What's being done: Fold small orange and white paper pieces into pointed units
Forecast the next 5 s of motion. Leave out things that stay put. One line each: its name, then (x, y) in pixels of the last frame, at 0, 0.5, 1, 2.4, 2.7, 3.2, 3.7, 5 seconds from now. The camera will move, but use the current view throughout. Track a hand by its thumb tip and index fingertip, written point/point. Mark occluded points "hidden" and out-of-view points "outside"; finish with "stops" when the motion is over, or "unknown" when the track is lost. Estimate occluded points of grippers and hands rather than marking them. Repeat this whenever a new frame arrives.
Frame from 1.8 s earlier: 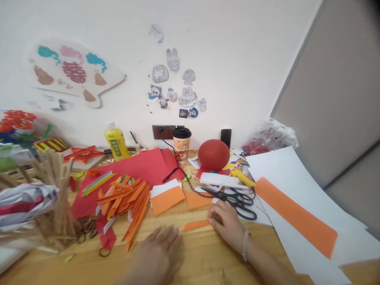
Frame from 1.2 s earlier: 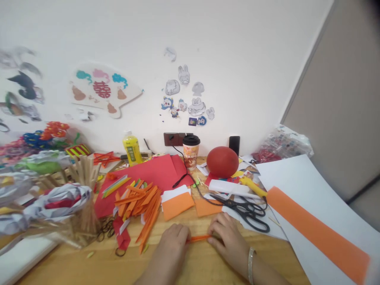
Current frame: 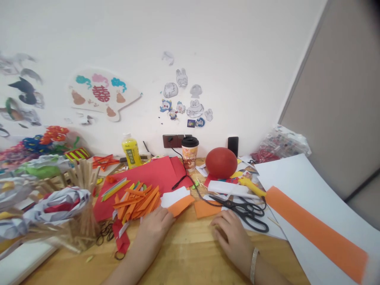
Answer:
small orange paper piece: (180, 207) (203, 245) (201, 243) (201, 243) (202, 242) (205, 242) (205, 242) (196, 243)
left hand: (171, 217)/(171, 225) (199, 257)/(198, 264) unknown
right hand: (218, 228)/(212, 229) (209, 248)/(209, 254) (214, 248)/(212, 253) (210, 238)/(209, 240) (209, 240)/(208, 241) (213, 244)/(211, 238) (217, 243)/(215, 228) (217, 245)/(199, 244)

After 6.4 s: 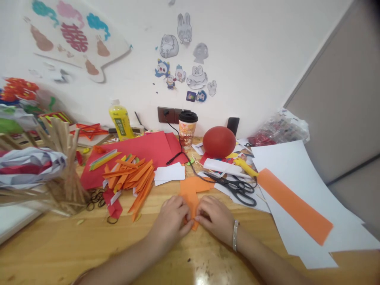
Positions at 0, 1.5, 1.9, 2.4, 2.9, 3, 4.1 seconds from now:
small orange paper piece: (192, 211) (191, 208) (195, 210) (200, 223) (195, 225) (194, 222) (194, 212)
left hand: (191, 219)/(188, 222) (180, 205)/(181, 200) (187, 223)/(195, 226) (189, 226)/(200, 223) (192, 233)/(193, 238) (189, 226)/(191, 237) (190, 220)/(189, 226)
right hand: (197, 218)/(199, 217) (199, 229)/(194, 211) (215, 204)/(208, 194) (211, 216)/(205, 216) (200, 229)/(200, 232) (200, 226)/(199, 230) (196, 221)/(202, 223)

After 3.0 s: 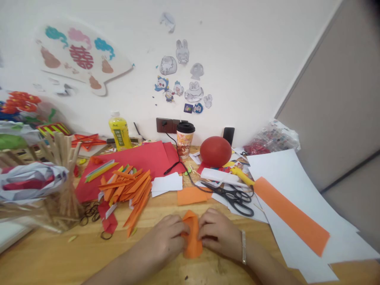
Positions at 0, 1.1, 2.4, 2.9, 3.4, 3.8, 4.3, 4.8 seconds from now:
small orange paper piece: (192, 235) (192, 225) (193, 222) (193, 222) (194, 223) (192, 221) (191, 217) (191, 217)
left hand: (187, 240)/(189, 251) (188, 234)/(187, 240) (189, 228)/(185, 231) (189, 228)/(184, 229) (182, 222)/(191, 216) (183, 224)/(180, 231) (182, 221)/(181, 227) (181, 220)/(180, 224)
right hand: (198, 240)/(197, 244) (194, 235)/(200, 236) (196, 231)/(194, 223) (193, 239)/(193, 219) (203, 238)/(199, 212) (202, 224)/(201, 225) (198, 223)/(203, 227) (197, 221)/(204, 225)

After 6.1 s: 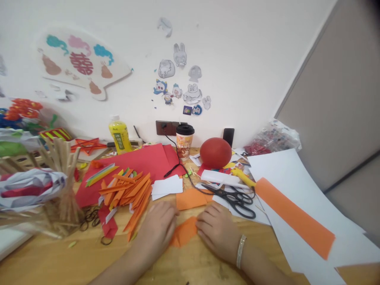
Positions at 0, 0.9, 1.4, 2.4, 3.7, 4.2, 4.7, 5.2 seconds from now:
small orange paper piece: (185, 231) (191, 225) (191, 221) (191, 221) (192, 222) (191, 228) stops
left hand: (174, 216)/(179, 220) (185, 230)/(184, 231) (182, 224)/(181, 231) (177, 223)/(182, 217) (187, 235)/(193, 221) (183, 227)/(184, 238) (181, 219)/(180, 227) (188, 270)/(188, 227)
right hand: (199, 228)/(196, 229) (197, 230)/(201, 228) (200, 224)/(203, 226) (205, 222)/(205, 221) (197, 237)/(193, 219) (195, 230)/(198, 232) (200, 220)/(202, 225) (200, 220)/(201, 218)

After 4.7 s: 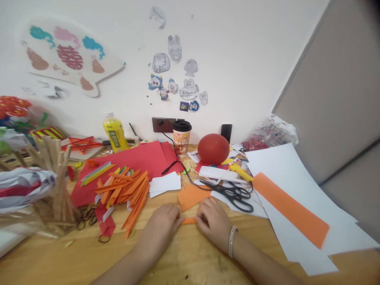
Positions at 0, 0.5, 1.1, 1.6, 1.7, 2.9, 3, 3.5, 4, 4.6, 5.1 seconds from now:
small orange paper piece: (189, 221) (191, 221) (186, 221) (183, 228) (182, 229) hidden hidden hidden hidden hidden hidden
small orange paper piece: (193, 197) (193, 197) (193, 197) (193, 197) (193, 197) (190, 215) (190, 217) (188, 221) (187, 219) (190, 217) (191, 217)
left hand: (179, 215)/(178, 223) (187, 264)/(187, 223) (166, 243)/(163, 226) (166, 231)/(174, 227) (165, 233)/(174, 226) unknown
right hand: (198, 216)/(201, 220) (199, 216)/(200, 214) (202, 218)/(202, 217) (195, 227)/(194, 228) (195, 227)/(195, 229) (198, 217)/(193, 214) (195, 218)/(193, 222) (193, 231)/(193, 231) (196, 217)/(194, 222) (195, 216)/(197, 216) (196, 215)/(198, 215)

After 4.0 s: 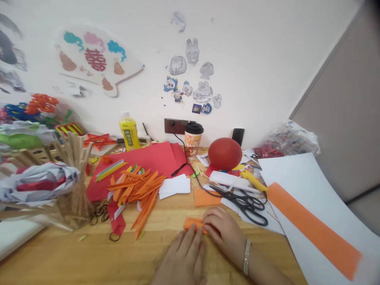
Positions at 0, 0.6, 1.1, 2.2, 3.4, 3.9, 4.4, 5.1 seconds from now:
small orange paper piece: (197, 226) (200, 224) (201, 224) (203, 225) (200, 233) (197, 230) (198, 226) (199, 227)
left hand: (206, 272)/(206, 244) (208, 274)/(207, 238) (197, 273)/(207, 238) (192, 270)/(204, 238) (198, 237)/(202, 234) (199, 241)/(200, 244) (196, 239)/(195, 246) (197, 235)/(196, 242)
right hand: (206, 224)/(203, 229) (205, 222)/(206, 223) (205, 222)/(208, 222) (217, 234)/(218, 221) (202, 238)/(207, 237) (214, 231)/(205, 236) (207, 239)/(204, 244) (202, 241)/(208, 241)

